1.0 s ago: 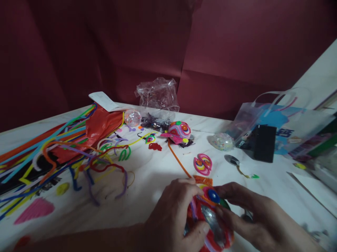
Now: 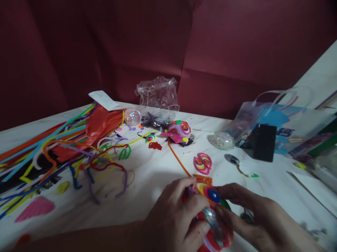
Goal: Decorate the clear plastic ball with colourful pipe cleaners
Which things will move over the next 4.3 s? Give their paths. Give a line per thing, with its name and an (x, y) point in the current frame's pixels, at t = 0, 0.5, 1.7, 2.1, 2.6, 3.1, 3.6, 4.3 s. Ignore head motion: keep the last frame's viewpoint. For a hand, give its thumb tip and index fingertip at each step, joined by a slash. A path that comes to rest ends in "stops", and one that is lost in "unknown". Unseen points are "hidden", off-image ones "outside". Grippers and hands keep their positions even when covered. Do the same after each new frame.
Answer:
large clear ball decorated with pipe cleaners, blue eyes and red fins: (212, 218) (212, 218) (207, 210) (203, 214) (203, 216) (199, 213) (198, 212) (197, 213)
left hand: (199, 223)/(210, 207) (199, 222)/(209, 204) (198, 223)/(205, 181) (198, 204)/(203, 184) (203, 212)/(203, 191) (199, 208)/(198, 185) (197, 204)/(194, 180) (196, 205)/(193, 181)
right hand: (221, 202)/(210, 197) (219, 202)/(209, 196) (215, 199)/(208, 194) (218, 202)/(205, 195) (220, 205)/(207, 199) (214, 202)/(203, 199) (209, 221)/(199, 189) (209, 220)/(200, 185)

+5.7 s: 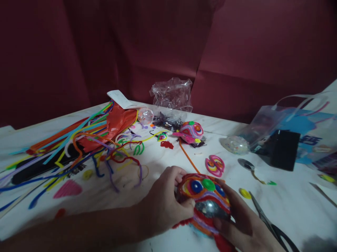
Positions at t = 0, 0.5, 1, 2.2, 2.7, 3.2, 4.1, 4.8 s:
large clear ball decorated with pipe cleaners, blue eyes and red fins: (204, 203) (204, 200) (203, 201) (212, 190) (218, 187) (217, 186) (213, 194) (213, 193)
right hand: (216, 203)/(213, 180) (216, 200)/(213, 178) (212, 202)/(212, 177) (226, 191)/(214, 175) (232, 195)/(222, 173) (236, 199)/(228, 176) (229, 196)/(215, 178) (230, 196)/(215, 175)

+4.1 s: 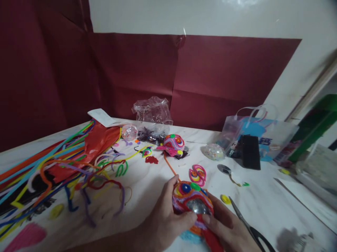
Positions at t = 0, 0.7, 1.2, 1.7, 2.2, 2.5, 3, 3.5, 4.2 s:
large clear ball decorated with pipe cleaners, blue eyes and red fins: (193, 209) (193, 208) (193, 208) (193, 207) (191, 205) (191, 205) (192, 204) (193, 201) (195, 199)
left hand: (196, 215)/(179, 178) (193, 211)/(181, 181) (193, 213)/(181, 181) (193, 211)/(182, 182) (192, 208)/(181, 182) (193, 206)/(184, 184) (194, 204)/(181, 179) (195, 198)/(180, 179) (202, 212)/(197, 185)

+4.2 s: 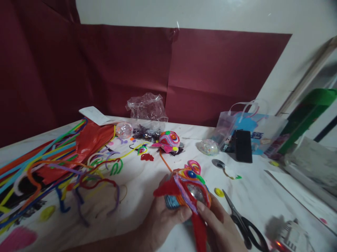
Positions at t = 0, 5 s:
large clear ball decorated with pipe cleaners, blue eyes and red fins: (188, 194) (184, 201)
left hand: (194, 207)/(190, 181) (192, 211)/(190, 191)

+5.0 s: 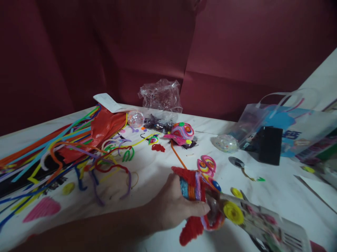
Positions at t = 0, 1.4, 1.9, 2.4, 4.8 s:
large clear ball decorated with pipe cleaners, blue eyes and red fins: (201, 198) (201, 197) (203, 197) (214, 216) (212, 218)
left hand: (212, 211)/(208, 188) (210, 204)/(205, 181) (211, 211)/(199, 175) (225, 246)/(213, 192) (216, 236)/(207, 197)

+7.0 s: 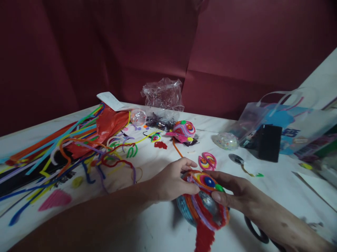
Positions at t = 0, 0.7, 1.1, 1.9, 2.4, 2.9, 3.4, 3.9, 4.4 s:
large clear ball decorated with pipe cleaners, blue eyes and red fins: (203, 200) (202, 198) (199, 196) (197, 190) stops
left hand: (202, 192)/(200, 170) (199, 189)/(195, 168) (198, 188)/(194, 168) (191, 180)/(186, 170) (188, 184)/(187, 173) (194, 188)/(190, 173) (192, 191)/(189, 172) (191, 188)/(188, 172) (199, 200)/(189, 174)
right hand: (209, 190)/(196, 173) (214, 192)/(206, 168) (204, 199)/(203, 170) (205, 185)/(203, 169) (203, 189)/(199, 170) (203, 188)/(199, 170) (203, 190)/(200, 170) (203, 189)/(200, 170) (201, 191)/(204, 172)

